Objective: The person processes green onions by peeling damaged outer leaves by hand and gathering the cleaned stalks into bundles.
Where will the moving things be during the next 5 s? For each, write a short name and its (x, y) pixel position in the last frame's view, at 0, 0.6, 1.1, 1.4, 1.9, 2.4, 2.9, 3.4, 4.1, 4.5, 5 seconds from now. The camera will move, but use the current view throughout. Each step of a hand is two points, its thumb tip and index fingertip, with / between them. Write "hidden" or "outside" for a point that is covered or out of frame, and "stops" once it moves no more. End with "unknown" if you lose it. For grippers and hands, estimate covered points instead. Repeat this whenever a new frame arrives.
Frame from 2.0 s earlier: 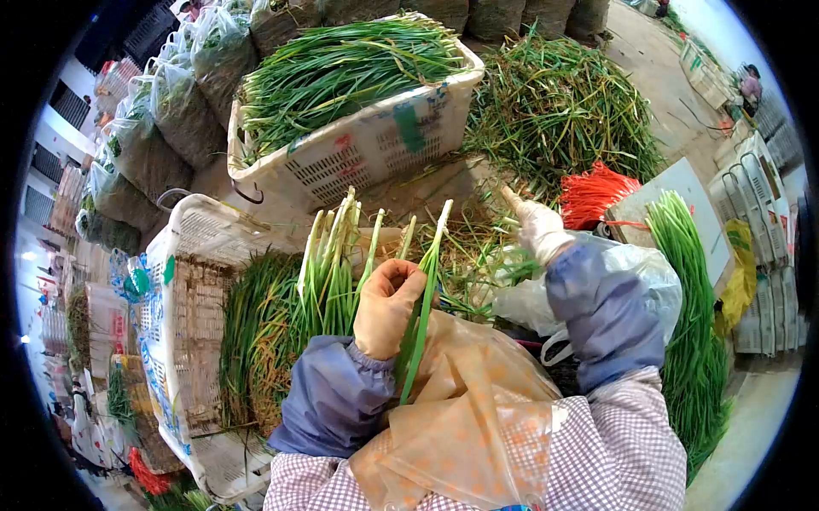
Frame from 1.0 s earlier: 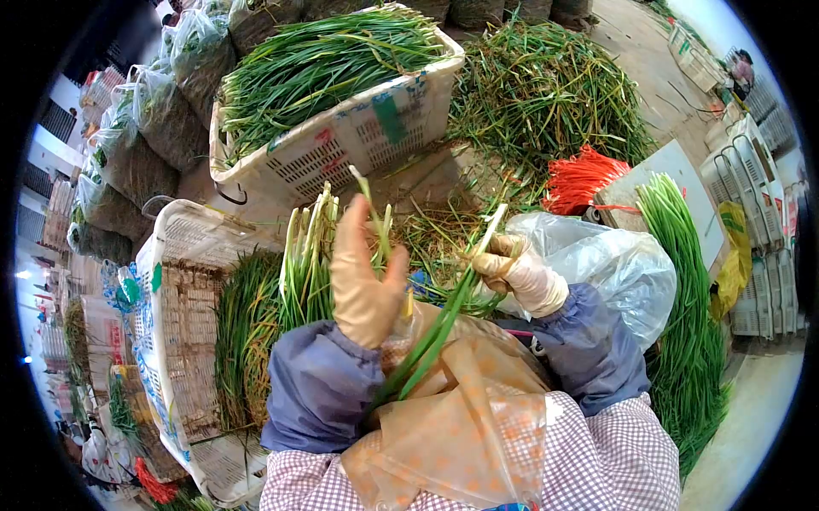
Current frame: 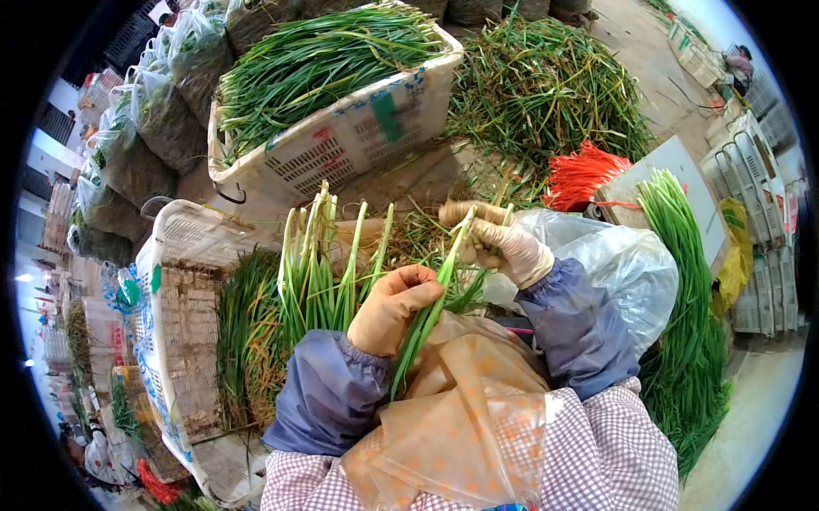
green onion stalk: (484, 268) (484, 255) (483, 277) (502, 261) (505, 237) (515, 241) (479, 292) (550, 281) (524, 310) (515, 287) hidden
green onion stalk: (435, 294) (432, 294) (433, 288) (426, 291) (429, 294) (423, 292) (446, 264) (435, 259) (444, 267) (448, 272) hidden
left hand: (437, 286)/(434, 283) (439, 287)/(432, 286) (434, 287)/(429, 288) (431, 291)/(425, 291) (433, 299)/(426, 298) (425, 294)/(419, 290) (448, 260)/(448, 257) (430, 250)/(430, 252) (454, 265)/(456, 261) (469, 272)/(467, 270) (481, 346)/(478, 335)
right hand: (473, 225)/(451, 220) (461, 238)/(460, 224) (468, 230)/(454, 234) (494, 197)/(485, 204) (482, 193)/(484, 192) (514, 163)/(493, 170) (467, 254)/(436, 272) (549, 239)/(501, 230) (542, 259)/(482, 281) (508, 209)/(481, 212) (549, 119)/(543, 124)

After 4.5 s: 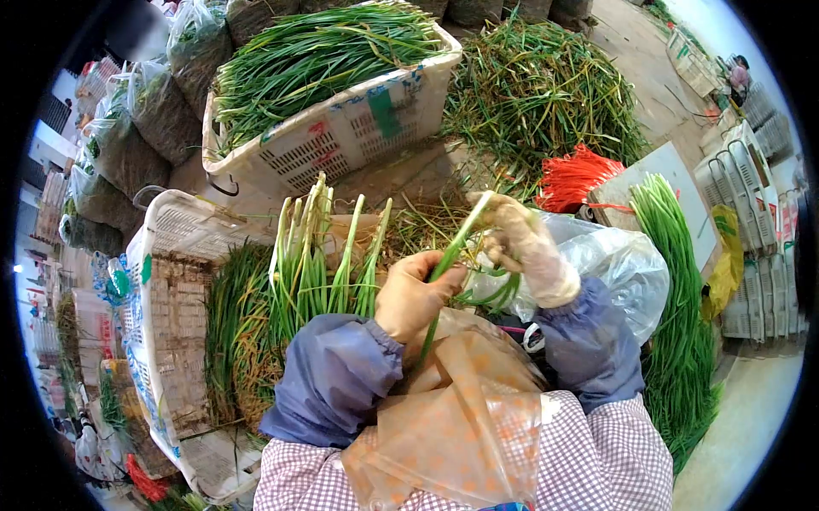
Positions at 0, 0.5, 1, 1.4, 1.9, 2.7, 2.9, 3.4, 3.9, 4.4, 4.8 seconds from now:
bunch of peeled green onions: hidden (560, 150) (460, 251) (506, 274) (469, 289) (475, 248) (476, 240) (488, 222) (475, 223) (460, 247) (431, 254)
green onion stalk: (374, 253) (374, 253) (374, 253) (374, 253) (374, 253) (374, 253) (374, 253) (374, 253) (374, 253) (374, 253) (389, 267)
left hand: (463, 268)/(460, 267) (474, 343)/(471, 331) (426, 271)/(409, 232) (385, 250)/(377, 233) (469, 266)/(469, 267) (481, 272)/(480, 264) (481, 269)/(475, 261) (470, 269)/(470, 260) (489, 303)/(490, 298) (489, 313)/(500, 281) (382, 285)/(375, 270)
right hand: (504, 206)/(476, 209) (546, 120)/(540, 125) (438, 206)/(407, 207) (508, 215)/(461, 218) (462, 253)/(422, 257) (470, 201)/(462, 194) (475, 193)/(463, 196) (473, 197)/(465, 193) (447, 210)/(437, 209) (446, 200)/(429, 212) (398, 241)/(392, 245)

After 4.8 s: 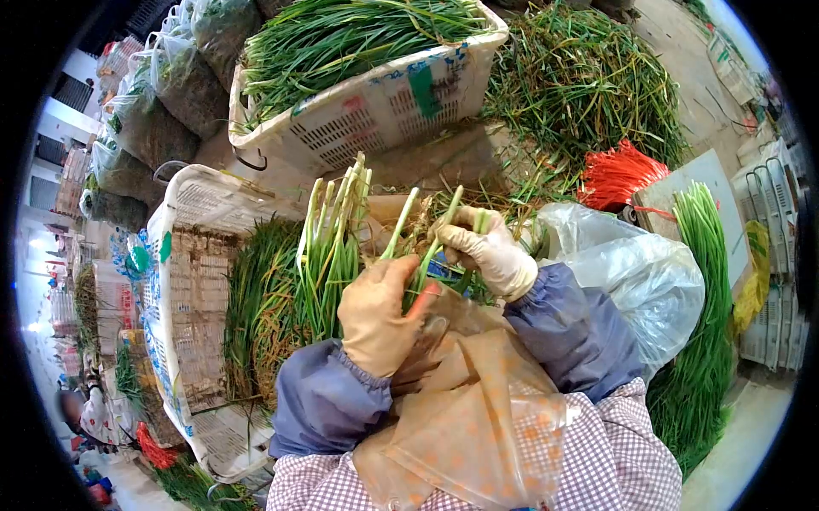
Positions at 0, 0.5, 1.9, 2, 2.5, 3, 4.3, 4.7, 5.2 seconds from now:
bunch of unpeeled green onions: (329, 249) (329, 249) (329, 249) (329, 249) (329, 249) (329, 249) (329, 249) (324, 256) (357, 278)
bunch of peeled green onions: (475, 249) (480, 254) (471, 273) (469, 271) (569, 234) (549, 233) (476, 253) (476, 253) (457, 271)
green onion stalk: (427, 259) (428, 272) (434, 280) (431, 279) (437, 276) (438, 279) (425, 253) (412, 266) hidden
left hand: (420, 279)/(414, 263) (425, 283)/(420, 274) (434, 286)/(427, 284) (435, 289)/(426, 283) (441, 293)/(429, 279) (435, 291)/(429, 284) (427, 283)/(415, 260) (411, 290)/(392, 252) (397, 287)/(366, 239)
right hand: (440, 232)/(432, 235) (443, 250)/(442, 259) (443, 264)/(444, 262) (437, 267)/(436, 268) (558, 192)/(561, 169) (564, 174)/(561, 167) (442, 241)/(439, 244) (453, 229)/(444, 229) (419, 220)/(407, 215)

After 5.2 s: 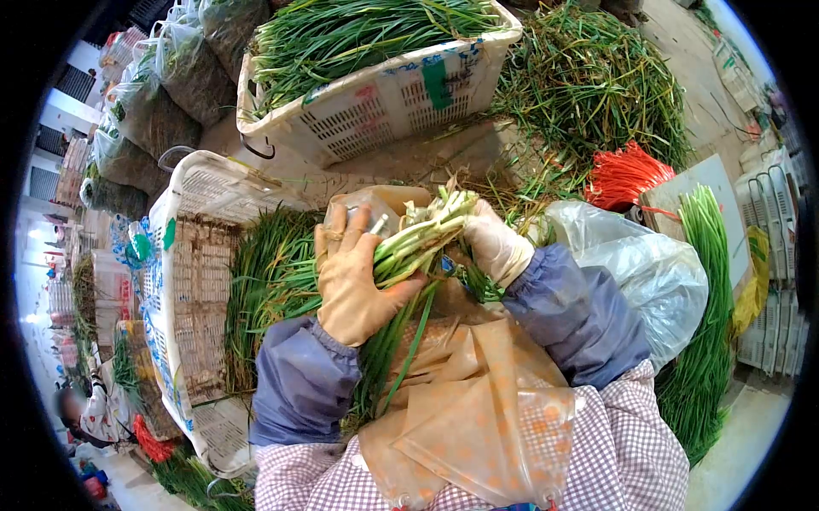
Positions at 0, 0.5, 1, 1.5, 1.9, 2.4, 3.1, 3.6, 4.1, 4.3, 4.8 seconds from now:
bunch of unpeeled green onions: (381, 266) (446, 295) (423, 288) (428, 289) (416, 288) (404, 296) (446, 335) stops
bunch of peeled green onions: (476, 262) (555, 235) (585, 228) (521, 239) (536, 259) (541, 265) (589, 240) (570, 254) (574, 230) (549, 234) (612, 205)
green onion stalk: hidden hidden hidden hidden (500, 286) (520, 299) (558, 204) (525, 230) (492, 220) (491, 225) (488, 236)
left hand: (416, 278)/(386, 228) (455, 265)/(470, 263) (410, 272)/(443, 254) (408, 267)/(450, 260) (407, 268)/(429, 248) (386, 267)/(403, 238) (427, 280)/(402, 236) (512, 253)/(511, 250) (485, 222)/(491, 216) (487, 230)/(487, 229) (488, 244)/(484, 238)
right hand: (439, 209)/(427, 205) (507, 207)/(505, 213) (593, 169)/(584, 160) (480, 213)/(469, 214) (500, 256)/(501, 258) (521, 283)/(519, 275) (578, 185)/(577, 194) (528, 232)/(525, 236) (550, 187)/(536, 160) (504, 219)/(496, 214) (615, 126)/(617, 115)

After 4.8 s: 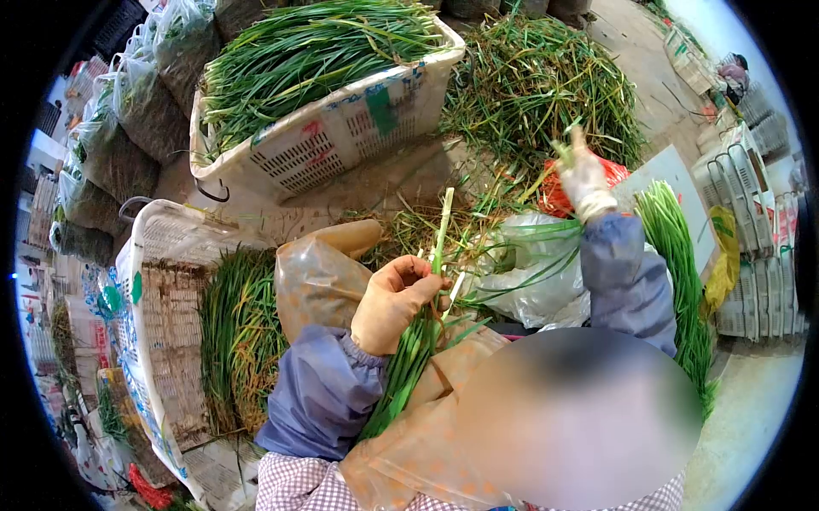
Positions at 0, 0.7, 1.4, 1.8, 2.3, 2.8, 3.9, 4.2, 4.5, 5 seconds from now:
bunch of unpeeled green onions: (403, 370) (403, 370) (403, 370) (403, 370) (403, 370) (403, 370) (403, 370) (409, 359) (431, 356) (390, 350)
bunch of peeled green onions: (563, 217) (587, 180) (544, 225) (516, 251) (548, 256) (521, 300) (498, 291) (501, 297) (509, 289) (477, 288)
green onion stalk: (435, 271) (522, 199) hidden hidden hidden hidden hidden hidden hidden hidden
green onion stalk: hidden hidden (492, 258) (481, 255) (451, 243) (418, 228) hidden hidden hidden hidden
left hand: (436, 279)/(431, 273) (467, 306)/(465, 306) (497, 264)/(494, 261) (491, 253)/(486, 249) (454, 214)/(458, 217) (431, 185)/(437, 191) (384, 260)/(350, 210) (450, 331)/(415, 272) (455, 341)/(451, 316) (392, 325)/(399, 302)
right hand: (560, 139)/(563, 126) (617, 104)/(606, 111) (557, 151)/(556, 157) (493, 204)/(479, 206) (610, 165)/(545, 146) (514, 259)/(487, 242) (477, 253)/(468, 266) (478, 270)/(471, 272) (489, 266)/(484, 260) (458, 253)/(442, 252)

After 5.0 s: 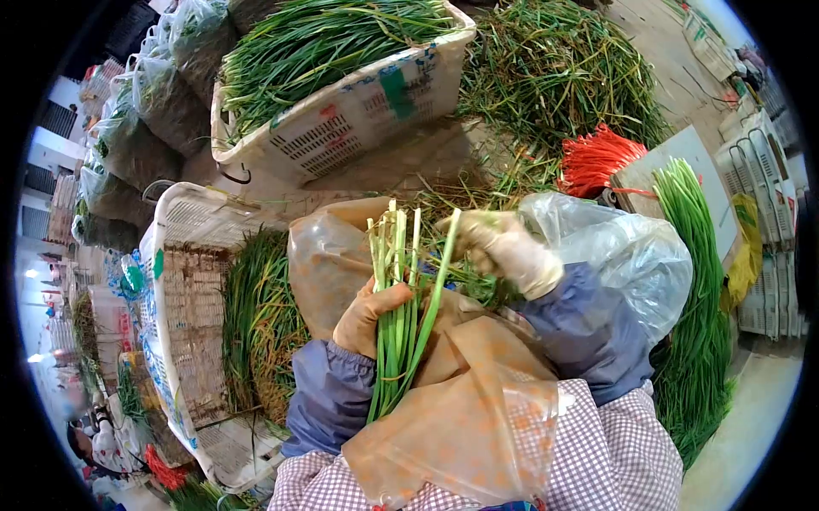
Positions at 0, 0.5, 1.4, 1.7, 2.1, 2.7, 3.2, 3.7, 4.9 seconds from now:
bunch of unpeeled green onions: (395, 313) (360, 299) (359, 298) (378, 291) (346, 294) (317, 292) (363, 292) (348, 296) (350, 271)
bunch of peeled green onions: (486, 255) (481, 213) (536, 214) (457, 235) (531, 175) (484, 243) (474, 242) (470, 254) (507, 244)
left hand: (400, 290)/(410, 270) (378, 271)/(390, 250) (381, 267)/(383, 247) (406, 271)/(405, 251) (358, 258)/(383, 243) (323, 244)/(324, 235) (401, 264)/(389, 248) (361, 256)/(358, 245) (375, 213)/(373, 211)
right hand: (466, 218)/(452, 220) (453, 193)/(442, 174) (512, 169)/(514, 174) (421, 187)/(419, 199) (524, 110)/(513, 110) (465, 191)/(461, 199) (435, 208)/(438, 210) (438, 253)/(439, 251) (550, 228)/(538, 236)

